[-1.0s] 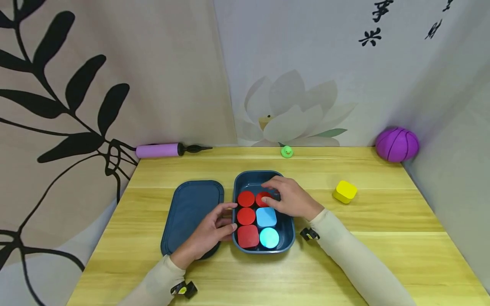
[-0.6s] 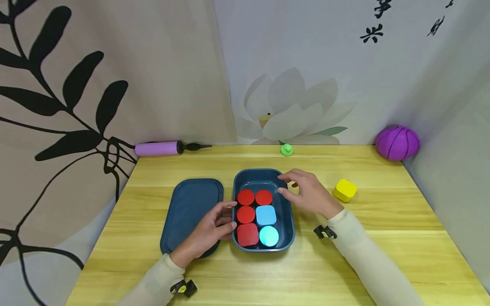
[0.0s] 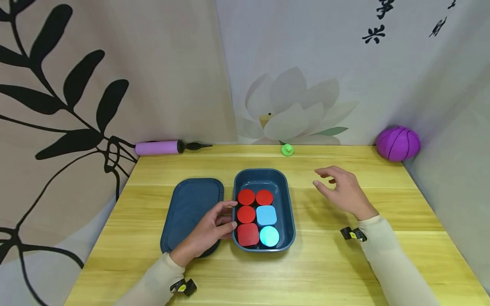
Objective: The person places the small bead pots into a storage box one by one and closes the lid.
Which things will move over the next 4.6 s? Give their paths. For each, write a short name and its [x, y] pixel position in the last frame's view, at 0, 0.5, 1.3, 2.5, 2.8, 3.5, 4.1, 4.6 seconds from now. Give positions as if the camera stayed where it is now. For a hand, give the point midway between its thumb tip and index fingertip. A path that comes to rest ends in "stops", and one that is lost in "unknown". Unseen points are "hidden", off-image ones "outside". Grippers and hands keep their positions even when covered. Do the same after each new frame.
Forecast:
yellow square bead pot: [346, 191] [346, 191] [346, 191] [313, 171] [295, 169] [258, 176] [250, 179] [249, 184]
right hand: [310, 177] [333, 176] [341, 188] [308, 169] [290, 168] [253, 176] [246, 180] [248, 185]

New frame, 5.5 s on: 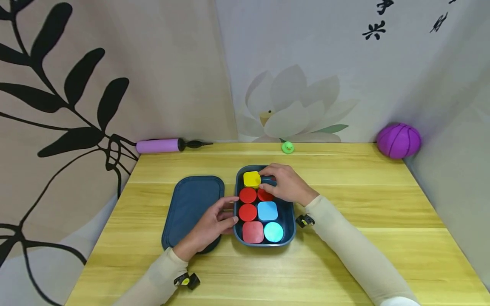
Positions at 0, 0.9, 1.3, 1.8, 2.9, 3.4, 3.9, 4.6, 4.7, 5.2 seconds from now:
dark blue box lid: [193, 213] [193, 213] [193, 213] [193, 213] [187, 204] [204, 197] [225, 202] [245, 178] stops
left hand: [235, 207] [193, 202] [168, 206] [165, 212] [153, 208] [168, 201] [190, 204] [208, 200] [207, 196] [203, 182]
right hand: [255, 181] [217, 202] [186, 219] [196, 218] [206, 203] [230, 201] [250, 190] [274, 173] stops

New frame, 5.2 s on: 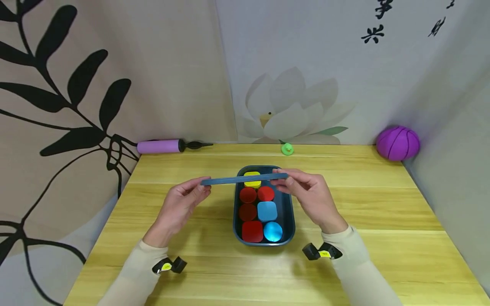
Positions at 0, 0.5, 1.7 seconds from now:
dark blue box lid: [245, 178] [251, 199] [264, 206]
left hand: [204, 182] [212, 180] [234, 187]
right hand: [274, 177] [281, 187] [284, 199]

